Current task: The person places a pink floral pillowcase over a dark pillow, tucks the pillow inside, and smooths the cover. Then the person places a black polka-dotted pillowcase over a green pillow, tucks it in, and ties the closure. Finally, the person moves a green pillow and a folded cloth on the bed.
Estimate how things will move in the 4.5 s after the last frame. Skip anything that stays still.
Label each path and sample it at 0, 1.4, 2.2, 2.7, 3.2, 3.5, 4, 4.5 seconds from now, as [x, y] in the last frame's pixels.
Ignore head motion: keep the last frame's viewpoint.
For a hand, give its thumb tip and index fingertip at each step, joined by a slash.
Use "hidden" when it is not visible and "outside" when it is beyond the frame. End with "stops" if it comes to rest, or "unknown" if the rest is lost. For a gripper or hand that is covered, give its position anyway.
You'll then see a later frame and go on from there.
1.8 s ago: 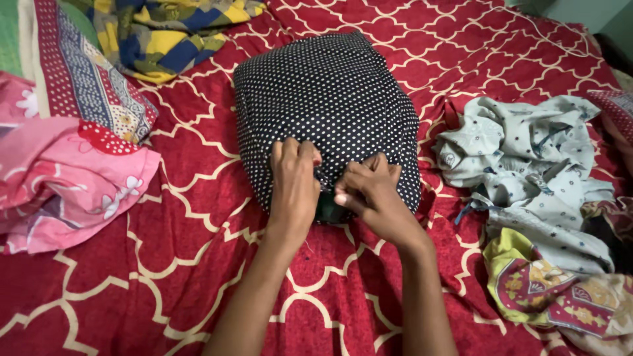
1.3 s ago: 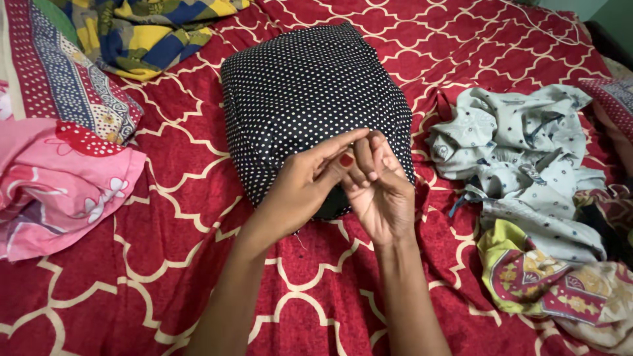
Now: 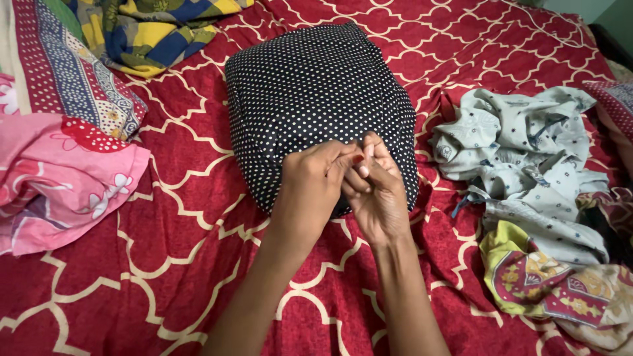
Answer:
black polka-dot pillow: [319, 111] [319, 111] [319, 111] [319, 111] [315, 108] [319, 136] [310, 228] [338, 289]
left hand: [352, 152]/[352, 148] [354, 172]/[358, 147] [361, 177]/[357, 150] [351, 168]/[341, 157] [262, 119]/[239, 120] [249, 152]/[266, 155] [243, 271]/[236, 247] [252, 304]/[249, 283]
right hand: [360, 161]/[367, 146] [369, 164]/[374, 141] [362, 171]/[372, 143] [366, 149]/[364, 146] [387, 142]/[415, 128] [401, 151]/[400, 170] [410, 240]/[416, 240] [412, 210]/[410, 202]

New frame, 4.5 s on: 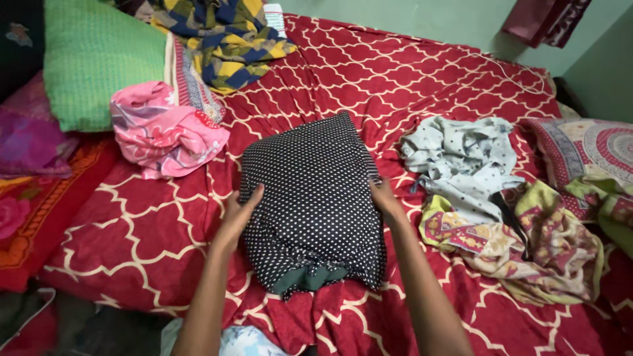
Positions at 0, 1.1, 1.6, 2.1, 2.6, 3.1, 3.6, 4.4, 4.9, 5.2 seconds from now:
black polka-dot pillow: [312, 203] outside outside outside hidden hidden hidden hidden hidden hidden
pink floral pillowcase: [166, 131] [166, 131] [166, 131] [166, 131] [166, 131] [182, 113] [316, 113] [401, 108] [286, 91] [286, 91]
green striped pillow: [104, 61] [104, 61] [104, 61] [104, 61] [104, 61] [104, 61] [104, 61] [260, 169] [227, 107] [227, 107]
cream pillowcase with red and blue pattern: [193, 79] [193, 79] [193, 79] [193, 79] [193, 79] [222, 103] [259, 133] [300, 122] [328, 114] [328, 114]
left hand: [264, 190]/[262, 194] outside/[599, 180] [400, 182]/[392, 180] [239, 196]/[217, 180] [178, 150]/[124, 136] [183, 138]/[169, 128] [117, 121]/[92, 130] [228, 142]/[225, 139] unknown
right hand: [368, 176]/[372, 177] outside outside [571, 202]/[622, 185] [255, 161]/[270, 140] [246, 148]/[263, 128] [330, 134]/[325, 126] [399, 145]/[408, 134] [303, 133]/[307, 127] [299, 130]/[304, 121]

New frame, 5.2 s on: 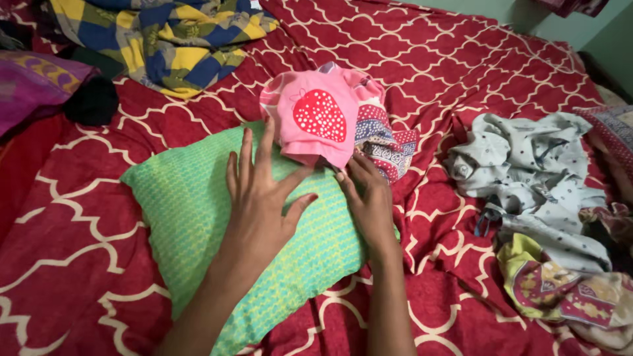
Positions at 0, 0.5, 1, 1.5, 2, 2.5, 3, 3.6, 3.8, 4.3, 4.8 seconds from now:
pink floral pillowcase: [316, 115] [291, 131] [64, 112] [14, 149] [475, 123] [518, 205] stops
green striped pillow: [252, 227] [252, 227] [252, 227] [252, 227] [252, 227] [252, 227] [268, 220] [383, 140] [349, 163] [368, 192] [368, 192]
cream pillowcase with red and blue pattern: [384, 143] [357, 195] [240, 178] [252, 201] [252, 201] [204, 121] [63, 134] [193, 166] [190, 170] [168, 177] [174, 176]
left hand: [312, 195]/[307, 160] [228, 169]/[233, 150] [2, 156]/[5, 143] [159, 168]/[160, 154] [250, 254]/[267, 225] [221, 165]/[177, 109] [52, 158]/outside [184, 198]/[160, 185] [150, 201]/[124, 194] [109, 181]/[46, 200] [109, 192]/[120, 168]
right hand: [342, 174]/[345, 156] [340, 239]/[329, 254] [331, 192]/[318, 196] [336, 179]/[398, 123] [425, 171]/[464, 158] [367, 174]/[384, 167] [366, 172]/[371, 167] [405, 200]/[395, 186] [395, 221]/[371, 216] [412, 192]/[388, 182] [237, 224]/[244, 159]

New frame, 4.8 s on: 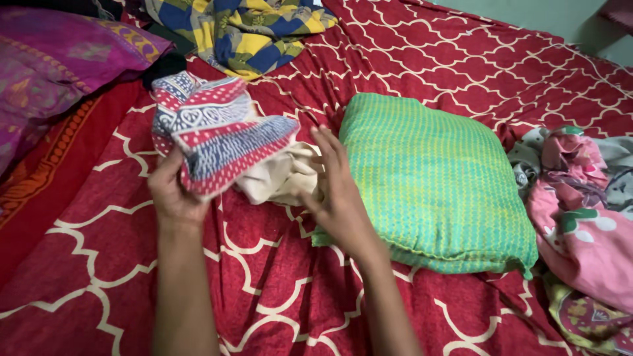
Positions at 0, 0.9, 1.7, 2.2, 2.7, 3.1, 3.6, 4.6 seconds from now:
green striped pillow: [433, 183] [433, 183] [433, 183] [433, 183] [433, 183] [433, 183] [420, 177] [419, 201]
cream pillowcase with red and blue pattern: [232, 143] [235, 193] [268, 104] [250, 99] [225, 101] [228, 102] [226, 106] [275, 99]
left hand: [181, 146]/[190, 128] [223, 151]/[217, 136] [266, 154]/[266, 149] [223, 153]/[177, 132] [176, 137]/[143, 128] [191, 150]/[186, 138] [175, 145]/[167, 121] [265, 182]/[274, 137]
right hand: [293, 193]/[312, 133] [437, 172]/[445, 155] [381, 160]/[385, 152] [368, 164]/[383, 150] [343, 168]/[371, 145] [337, 255]/[327, 178] [381, 170]/[374, 150] [434, 199]/[431, 203]

